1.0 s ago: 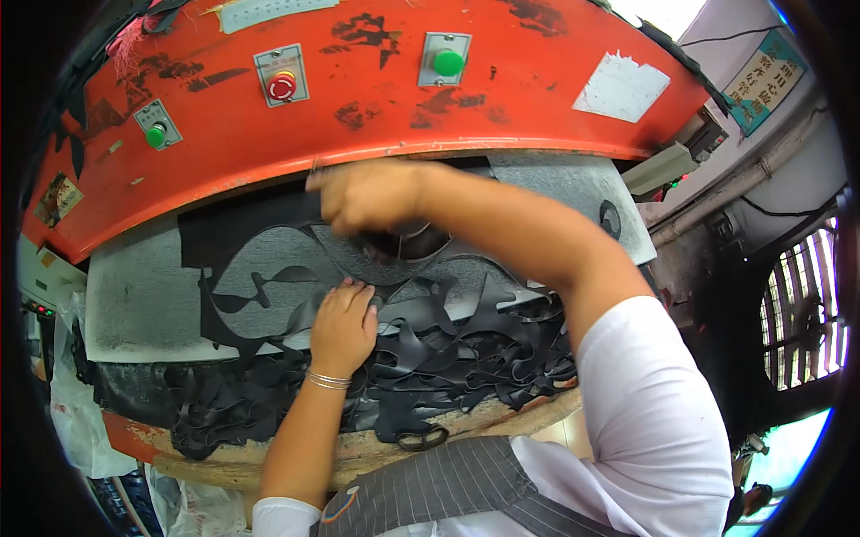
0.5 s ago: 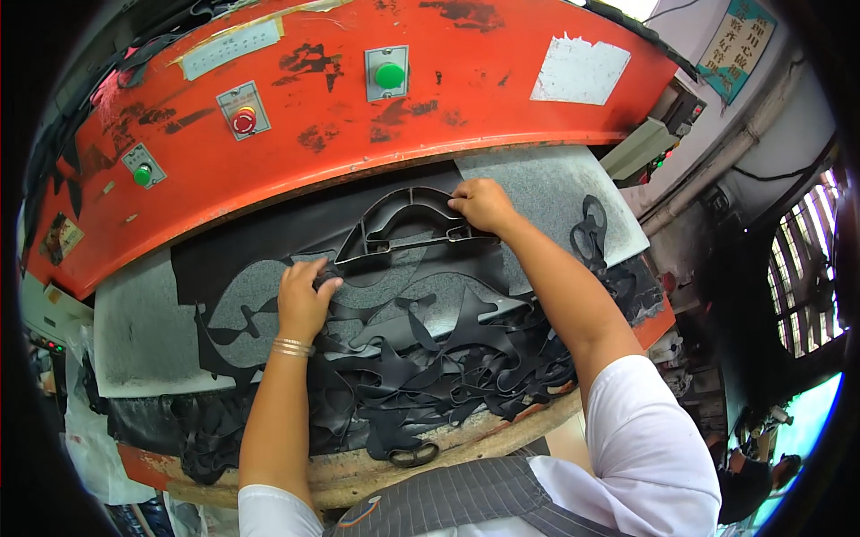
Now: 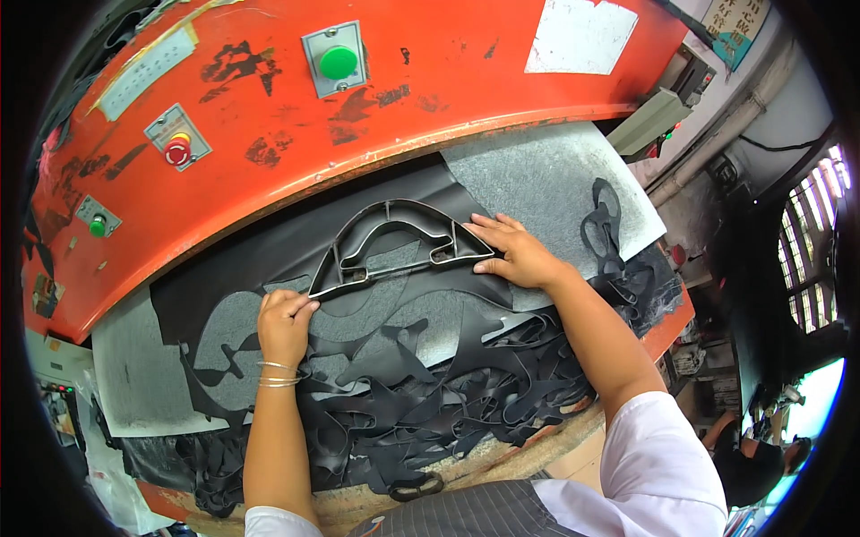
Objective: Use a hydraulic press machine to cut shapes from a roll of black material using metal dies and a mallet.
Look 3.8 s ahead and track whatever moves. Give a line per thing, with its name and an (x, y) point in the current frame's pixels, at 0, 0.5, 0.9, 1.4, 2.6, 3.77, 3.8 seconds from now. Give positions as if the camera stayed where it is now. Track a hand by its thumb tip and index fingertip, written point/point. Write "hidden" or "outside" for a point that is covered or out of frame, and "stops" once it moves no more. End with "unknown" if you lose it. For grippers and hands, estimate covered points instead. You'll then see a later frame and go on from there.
arch-shaped metal cutting die: (396, 246) (400, 242) (402, 245) (417, 295) (417, 295) (360, 528) (357, 536)
left hand: (314, 305)/(308, 298) (310, 310)/(305, 305) (318, 309)/(312, 302) (104, 367)/(116, 358) (389, 516)/(383, 517) (300, 488)/(354, 489) (303, 505)/(346, 502)
right hand: (477, 277)/(466, 224) (484, 279)/(470, 230) (487, 283)/(474, 236) (424, 270)/(451, 201) (486, 418)/(484, 376) (390, 493)/(354, 495) (378, 506)/(342, 508)

